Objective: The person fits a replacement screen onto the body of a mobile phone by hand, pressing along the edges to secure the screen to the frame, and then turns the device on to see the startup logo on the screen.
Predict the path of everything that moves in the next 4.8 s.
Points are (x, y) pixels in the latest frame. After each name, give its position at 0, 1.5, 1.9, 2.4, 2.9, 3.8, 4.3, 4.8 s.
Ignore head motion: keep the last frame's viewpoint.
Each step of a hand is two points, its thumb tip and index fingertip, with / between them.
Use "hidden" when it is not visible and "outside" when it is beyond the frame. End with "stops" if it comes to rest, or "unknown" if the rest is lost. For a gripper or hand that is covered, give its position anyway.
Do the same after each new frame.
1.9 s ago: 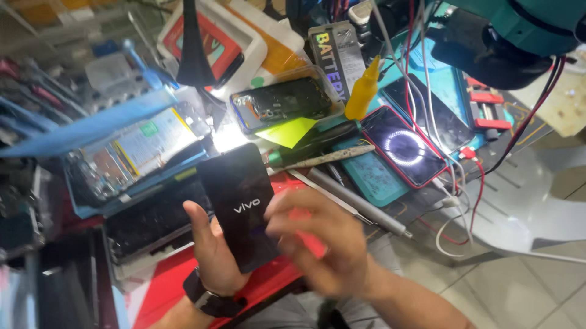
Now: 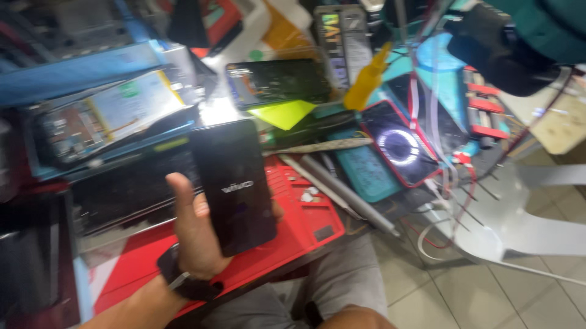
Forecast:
right hand: outside (269, 259)/(270, 168) (269, 260)/(269, 171) stops

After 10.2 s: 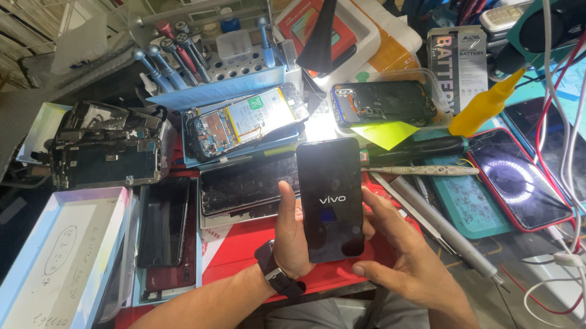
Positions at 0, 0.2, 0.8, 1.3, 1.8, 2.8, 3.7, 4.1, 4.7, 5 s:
left hand: (274, 183)/(355, 187) (275, 182)/(356, 187) (276, 178)/(352, 183) (276, 179)/(354, 182) (275, 179)/(355, 182) (277, 182)/(358, 191) (282, 181)/(361, 189) (281, 182)/(361, 192) stops

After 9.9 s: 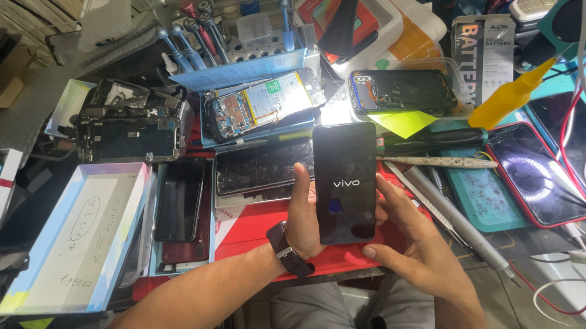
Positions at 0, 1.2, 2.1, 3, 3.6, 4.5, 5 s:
black Vivo smartphone: (346, 184) (345, 186) (344, 184) (338, 180) (334, 177) stops
left hand: (290, 163)/(372, 174) (287, 168)/(370, 174) (287, 164)/(368, 172) (277, 162)/(361, 164) (273, 163)/(353, 164) stops
right hand: (365, 254)/(376, 180) (365, 259)/(377, 180) (363, 255)/(375, 180) (361, 262)/(376, 180) stops

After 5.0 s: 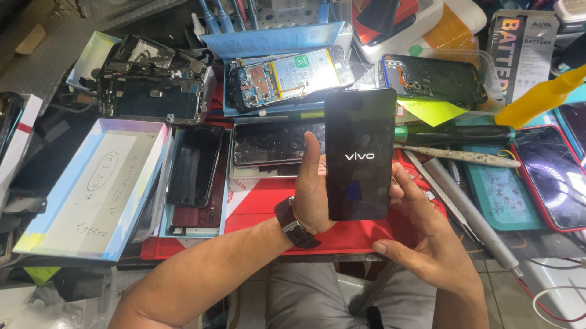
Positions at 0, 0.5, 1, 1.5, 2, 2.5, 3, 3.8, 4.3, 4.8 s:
left hand: (301, 134)/(381, 147) (302, 133)/(382, 145) (302, 133)/(383, 150) (307, 132)/(390, 150) (309, 132)/(389, 143) (311, 132)/(385, 142) (316, 132)/(386, 146) stops
right hand: (374, 246)/(397, 168) (374, 246)/(397, 168) (375, 245)/(397, 167) (374, 237)/(401, 161) (358, 235)/(398, 149) (360, 227)/(394, 151) stops

